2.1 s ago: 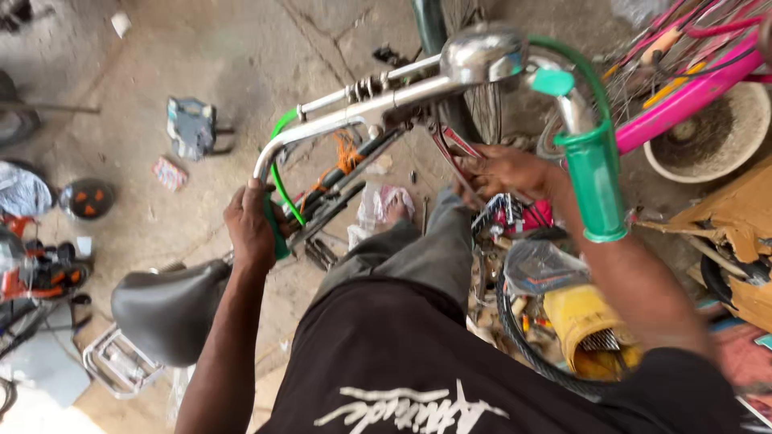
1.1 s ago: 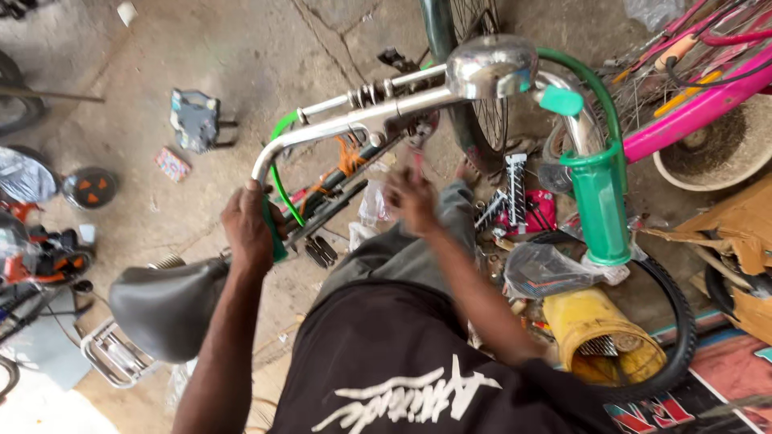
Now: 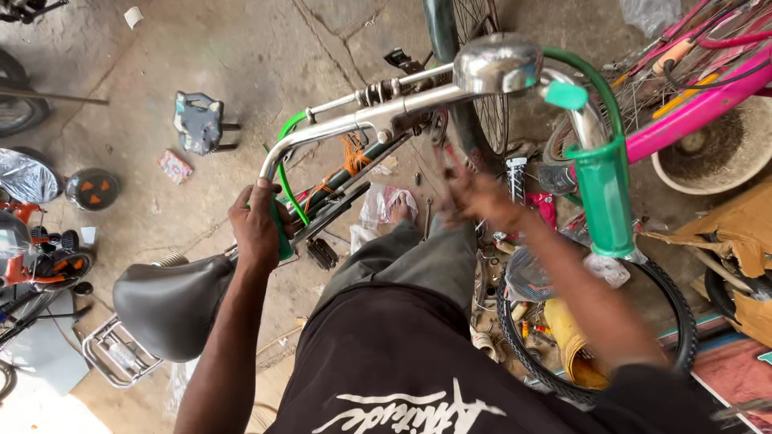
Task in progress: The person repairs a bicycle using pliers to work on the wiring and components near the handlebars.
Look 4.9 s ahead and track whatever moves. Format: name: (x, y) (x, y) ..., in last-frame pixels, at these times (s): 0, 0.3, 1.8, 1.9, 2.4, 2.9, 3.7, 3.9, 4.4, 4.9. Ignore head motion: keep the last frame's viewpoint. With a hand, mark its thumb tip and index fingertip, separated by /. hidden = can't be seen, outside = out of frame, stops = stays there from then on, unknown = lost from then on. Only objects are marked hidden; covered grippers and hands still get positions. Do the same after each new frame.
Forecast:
dark green bicycle with chrome handlebar: (352, 166) (357, 171) (361, 193) (363, 195) (350, 197) (348, 191) (353, 202) stops
red-handled groove-joint pliers: (446, 163) (417, 164) (444, 194) (421, 197) (456, 188) (405, 196) (407, 210) (423, 221) (452, 212) (474, 203)
left hand: (261, 180)/(280, 193) (260, 178)/(278, 191) (444, 91)/(437, 96) (443, 93)/(436, 94) (424, 89)/(422, 93) (420, 92)/(414, 97) (450, 104)/(436, 110) (450, 103)/(431, 108) stops
right hand: (446, 174)/(436, 180) (392, 178)/(386, 180) (423, 229)/(425, 230) (389, 213)/(398, 217) (453, 207)/(453, 224) (393, 224)/(385, 210) (383, 228)/(395, 217) (418, 235)/(408, 229) (430, 244)/(433, 232) (475, 219)/(479, 247)

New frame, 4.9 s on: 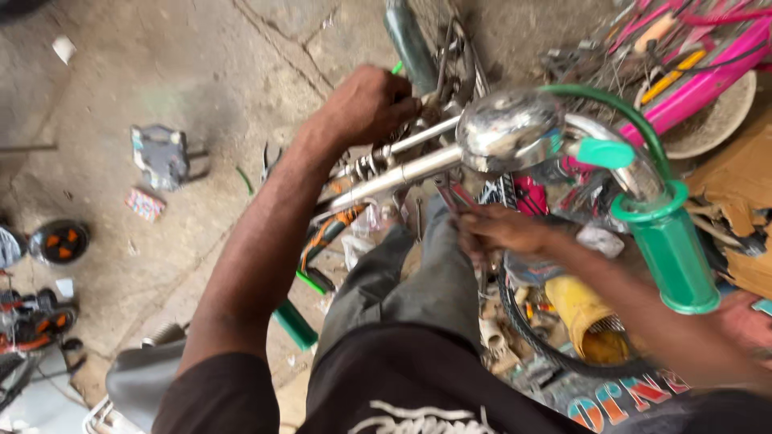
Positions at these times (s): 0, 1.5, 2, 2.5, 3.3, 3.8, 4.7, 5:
dark green bicycle with chrome handlebar: (338, 223) (335, 228) (344, 222) (332, 222) (319, 239) (327, 238) (326, 234) (328, 229)
red-handled groove-joint pliers: (458, 203) (426, 226) (456, 208) (429, 221) (458, 207) (412, 233) (446, 222) (411, 223)
left hand: (418, 100)/(402, 107) (431, 102)/(417, 110) (421, 102)/(409, 104) (428, 96)/(413, 104) (397, 124)/(382, 134) (417, 116)/(404, 127) (409, 115)/(394, 120) (413, 111)/(395, 117)
right hand: (462, 220)/(469, 247) (394, 254)/(419, 210) (463, 232)/(454, 207) (405, 258)/(415, 254) (470, 242)/(472, 248) (380, 262)/(380, 249) (433, 267)/(443, 261) (379, 248)/(391, 248)

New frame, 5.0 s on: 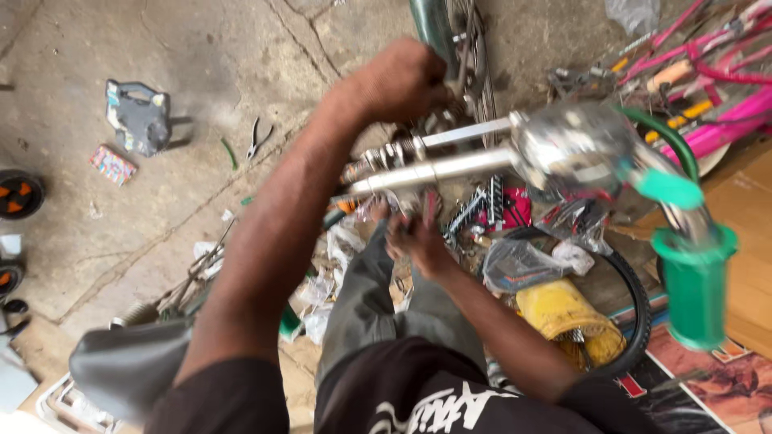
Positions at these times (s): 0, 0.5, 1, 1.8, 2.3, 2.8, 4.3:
dark green bicycle with chrome handlebar: (340, 211) (335, 207) (341, 221) (324, 260) (380, 289) (390, 334) (381, 291)
red-handled groove-joint pliers: (422, 212) (439, 189) (444, 217) (691, 278) outside (642, 375) (670, 308)
left hand: (447, 94)/(426, 99) (414, 95)/(392, 104) (437, 105)/(421, 102) (223, 308)/(199, 297) (309, 285)/(310, 277) (317, 258)/(282, 241) (295, 245)/(277, 233)
right hand: (387, 235)/(399, 236) (445, 216)/(433, 214) (432, 254)/(437, 245) (624, 283)/(651, 272) (724, 293)/(699, 294) (587, 379)/(560, 359) (605, 311)/(613, 297)

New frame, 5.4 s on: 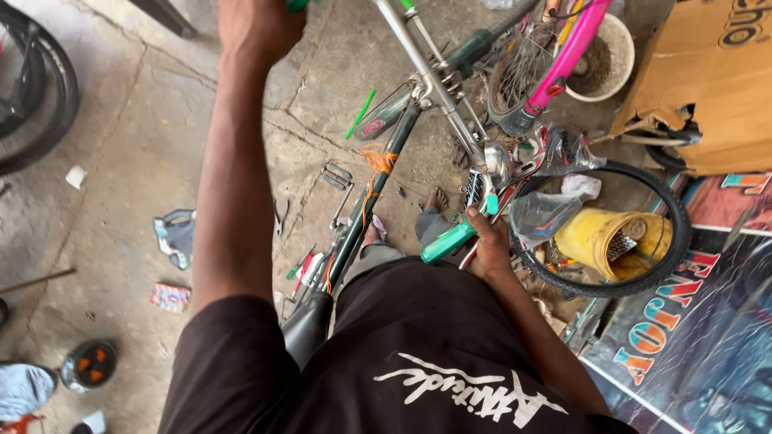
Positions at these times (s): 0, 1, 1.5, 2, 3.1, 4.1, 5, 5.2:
dark green bicycle with chrome handlebar: (379, 171) (362, 180) (369, 180) (351, 185) (349, 180) (329, 180) (334, 161) (333, 162)
red-handled groove-joint pliers: (513, 190) (580, 137) (571, 133) (568, 122) (421, 154) (429, 179) (448, 153) (434, 169)
left hand: (288, 4)/outside (267, 110)/(255, 94) (268, 114)/(262, 98) (254, 156)/(231, 148) (331, 99)/(326, 91) (378, 90)/(375, 91) (374, 71)/(371, 74) (376, 75)/(374, 77)
right hand: (475, 209)/(473, 208) (527, 178)/(526, 180) (522, 171)/(517, 175) (544, 155)/(532, 157) (433, 190)/(417, 172) (438, 186)/(445, 184) (436, 148)/(433, 147) (434, 173)/(435, 172)

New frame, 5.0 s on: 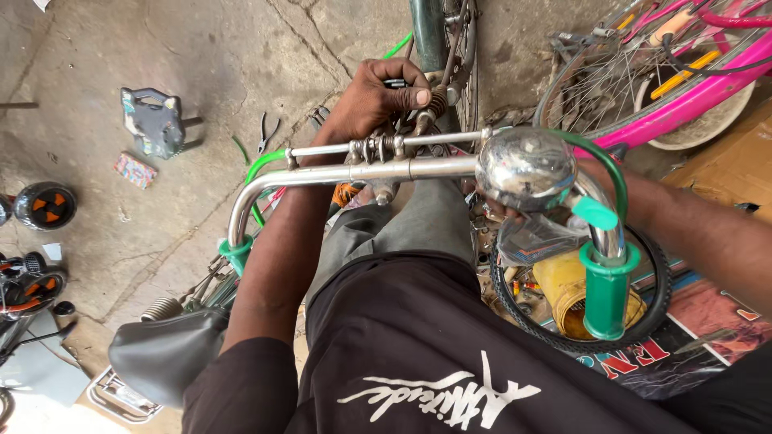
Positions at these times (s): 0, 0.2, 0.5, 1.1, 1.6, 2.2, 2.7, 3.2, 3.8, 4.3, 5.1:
dark green bicycle with chrome handlebar: (347, 199) (345, 198) (341, 209) (323, 225) (328, 230) (329, 190) (327, 202) (345, 241) (340, 239) (321, 266) (356, 289)
red-handled groove-joint pliers: (489, 207) (464, 214) (433, 223) (463, 208) (435, 162) (469, 167) (500, 169) outside (570, 289) (600, 322) (608, 369)
left hand: (430, 98)/(425, 95) (432, 101)/(428, 99) (428, 114)/(422, 112) (350, 190)/(341, 171) (263, 259)/(200, 246) (260, 233)/(226, 225) (261, 244)/(229, 233) (294, 290)/(274, 264) (205, 100)/(173, 91) (185, 215)/(146, 214) (259, 236)/(242, 237)
right hand: (477, 203)/(471, 188) (463, 223)/(463, 214) (416, 243)/(423, 245) (450, 246)/(445, 230) (409, 179)/(422, 172) (444, 166)/(453, 162) (458, 186)/(467, 172) (755, 249)/(749, 246) (535, 310)/(518, 298) (554, 350)/(538, 311) (521, 365)/(553, 358)

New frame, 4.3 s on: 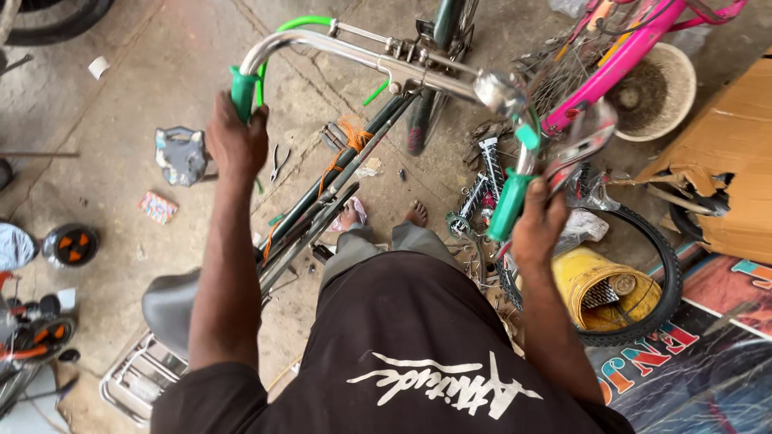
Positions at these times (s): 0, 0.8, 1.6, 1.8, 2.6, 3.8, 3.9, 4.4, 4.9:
dark green bicycle with chrome handlebar: (353, 147) (379, 174) (356, 139) (344, 140) (257, 147) (290, 175) (285, 195) (287, 176) (256, 150)
red-handled groove-joint pliers: (569, 157) (583, 209) (511, 175) (492, 185) (486, 199) (488, 125) (482, 141) (475, 137) (467, 133)
left hand: (259, 107)/(234, 101) (309, 125)/(296, 128) (238, 55)/(226, 44) (217, 69)/(199, 53) (360, 201)/(354, 178) (364, 175)/(343, 167) (374, 177)/(350, 168) (375, 156)/(354, 156) (364, 144)/(336, 137)
right hand: (536, 183)/(524, 171) (516, 226)/(542, 217) (455, 190)/(468, 183) (463, 191)/(464, 183) (473, 196)/(474, 199) (490, 148)/(489, 148) (483, 151)/(484, 153) (474, 88)/(473, 90) (361, 83)/(360, 98)

